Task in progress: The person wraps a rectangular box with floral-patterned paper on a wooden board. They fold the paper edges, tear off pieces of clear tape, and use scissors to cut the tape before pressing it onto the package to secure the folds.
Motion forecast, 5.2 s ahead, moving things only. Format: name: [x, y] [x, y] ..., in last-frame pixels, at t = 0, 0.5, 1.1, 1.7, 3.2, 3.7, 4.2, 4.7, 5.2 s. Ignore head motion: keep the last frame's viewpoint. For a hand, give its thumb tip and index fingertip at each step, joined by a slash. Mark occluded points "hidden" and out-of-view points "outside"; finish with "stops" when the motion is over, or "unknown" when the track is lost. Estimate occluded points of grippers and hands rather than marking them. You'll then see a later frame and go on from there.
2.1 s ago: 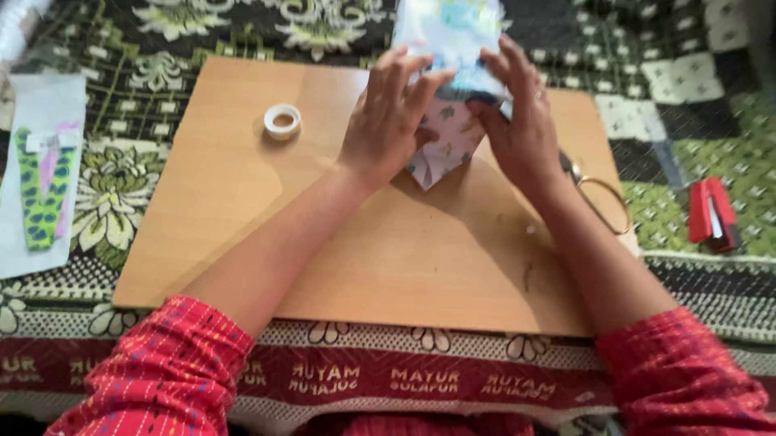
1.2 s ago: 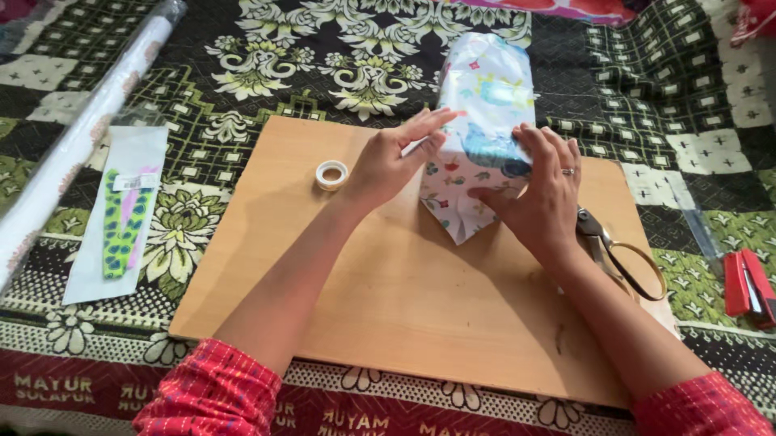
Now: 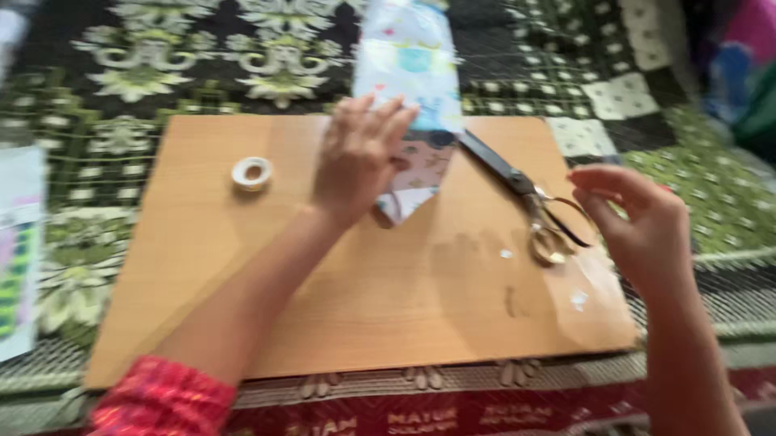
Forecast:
small roll of clear tape: [251, 173] [251, 173] [497, 215] [431, 186] [424, 243] [420, 241] [423, 235] [435, 239] [438, 242]
box wrapped in floral paper: [412, 107] [411, 98] [412, 98] [415, 101] [406, 129] stops
left hand: [405, 165]/[414, 107] [411, 157]/[423, 103] [402, 168]/[416, 107] [403, 164]/[416, 103] [420, 236]/[429, 217] [411, 244]/[421, 223] [417, 238]/[417, 222] [429, 244]/[427, 221] [427, 245]/[427, 225]
right hand: [573, 190]/[571, 172] [264, 168]/[269, 163] [496, 229]/[489, 223] [454, 200]/[438, 191] [443, 257]/[443, 220] [430, 255]/[436, 206] [436, 253]/[449, 213] [441, 248]/[459, 223] [442, 251]/[457, 220]

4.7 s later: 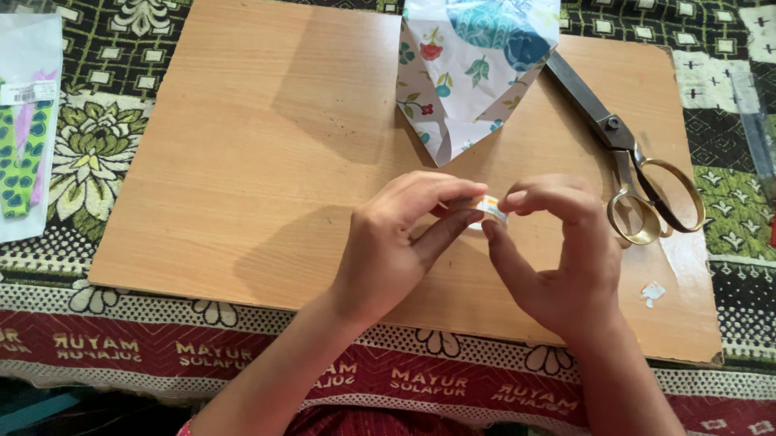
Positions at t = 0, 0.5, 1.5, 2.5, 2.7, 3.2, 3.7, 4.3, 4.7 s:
small roll of clear tape: [485, 212] [489, 217] [473, 234] [474, 229] [470, 231] [469, 234] [478, 233] [475, 238] [472, 241]
left hand: [475, 216]/[478, 185] [472, 217]/[477, 190] [482, 245]/[475, 218] [476, 240]/[475, 215] [469, 250]/[478, 206] [480, 251]/[489, 214] [479, 249]/[476, 218] [476, 250]/[465, 229] [479, 249]/[460, 241]
right hand: [490, 220]/[524, 194] [491, 224]/[522, 190] [492, 233]/[501, 205] [489, 229]/[498, 201] [484, 231]/[494, 207] [491, 233]/[497, 203] [494, 240]/[498, 208] [494, 242]/[496, 213] [489, 246]/[488, 219]

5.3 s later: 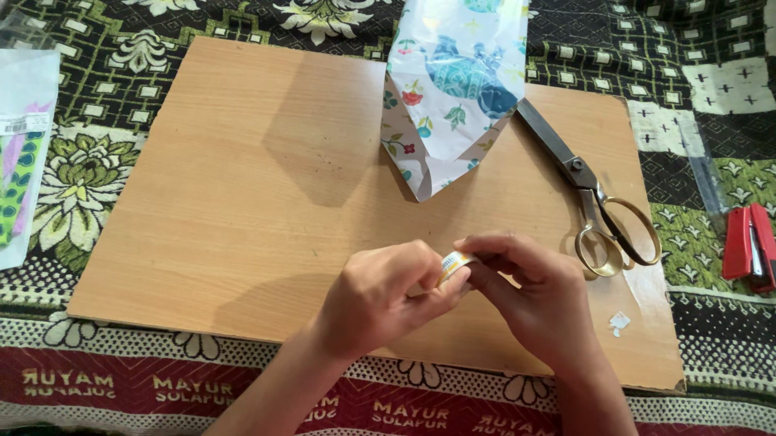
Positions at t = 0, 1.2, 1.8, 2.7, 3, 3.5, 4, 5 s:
small roll of clear tape: [455, 268] [460, 281] [452, 259] [446, 239] [449, 241] [461, 253] [486, 266] [504, 238]
large scissors with brass handles: [580, 173] [580, 173] [580, 173] [580, 173] [580, 173] [580, 173] [580, 173] [591, 187]
left hand: [465, 278]/[430, 282] [450, 270]/[443, 254] [437, 257]/[426, 245] [415, 241]/[409, 233] [413, 245]/[405, 239] [426, 253]/[423, 252] [458, 257]/[447, 257] [475, 250]/[466, 248]
right hand: [471, 271]/[469, 245] [463, 265]/[452, 253] [459, 249]/[463, 223] [439, 263]/[456, 248] [443, 261]/[465, 250] [474, 265]/[475, 257] [506, 271]/[499, 266] [596, 236]/[614, 225]

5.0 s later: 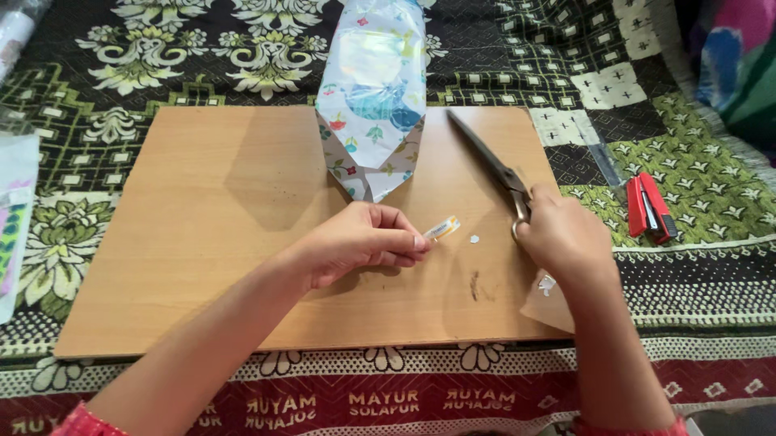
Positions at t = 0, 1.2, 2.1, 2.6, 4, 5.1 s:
small roll of clear tape: [443, 229] [485, 152] [500, 175] [496, 167] hidden [274, 195]
large scissors with brass handles: [513, 182] hidden [521, 323] [523, 323] [493, 229] [382, 256]
left hand: [420, 241]/[415, 244] [450, 173]/[451, 176] [450, 192]/[448, 195] [446, 175]/[446, 183] [361, 152]/[373, 156] [246, 213]/[262, 208]

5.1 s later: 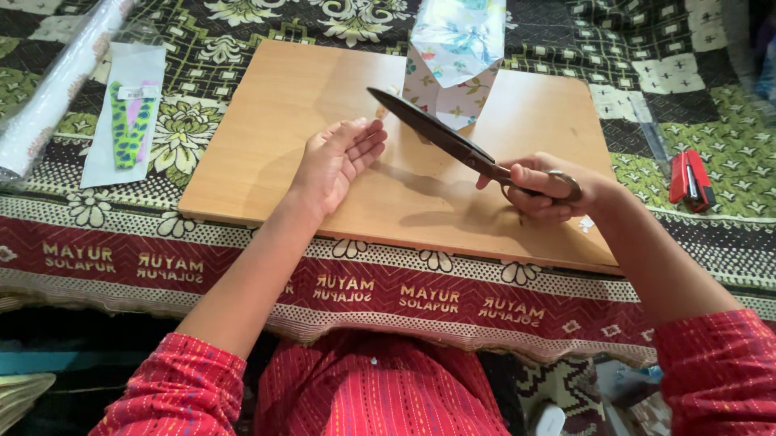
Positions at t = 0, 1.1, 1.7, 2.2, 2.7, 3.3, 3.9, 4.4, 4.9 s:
small roll of clear tape: [383, 110] [392, 95] stops
large scissors with brass handles: [473, 157] [542, 103] stops
cut piece of clear tape: hidden hidden [473, 82] [485, 73] [476, 47] [468, 57] hidden hidden hidden
left hand: [358, 122]/[368, 123] [427, 128]/[435, 125] [445, 92]/[459, 82] [429, 78]/[445, 69] [447, 52]/[457, 26] [443, 64]/[460, 31] [442, 64]/[464, 32] [442, 70]/[470, 29] [443, 71]/[463, 28]
right hand: [517, 167]/[482, 190] [559, 143]/[551, 123] [484, 63]/[479, 63] [500, 59]/[500, 58] [506, 29]/[506, 22] [489, 66]/[501, 48] [471, 72]/[512, 30] [455, 80]/[490, 27] [461, 83]/[462, 79]

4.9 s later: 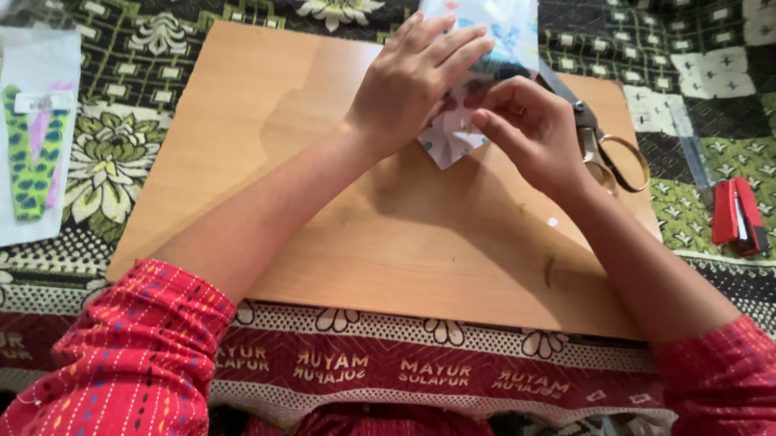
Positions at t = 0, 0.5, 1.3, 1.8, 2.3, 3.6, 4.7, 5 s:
box wrapped in floral paper: [485, 63] [480, 69] [497, 63] [502, 62] [503, 62] [502, 67] [508, 60] [509, 55]
left hand: [453, 85]/[485, 36] [443, 90]/[483, 33] [469, 79]/[501, 31] [455, 81]/[510, 35] [472, 124]/[508, 40] [465, 119]/[454, 106] [470, 88]/[469, 88] [476, 92]/[473, 89]
right hand: [479, 115]/[480, 105] [476, 116]/[477, 107] [486, 118]/[491, 115] [485, 117]/[491, 119] [485, 115]/[487, 116] [488, 128]/[489, 120] [496, 116]/[500, 110] [493, 106]/[521, 107]

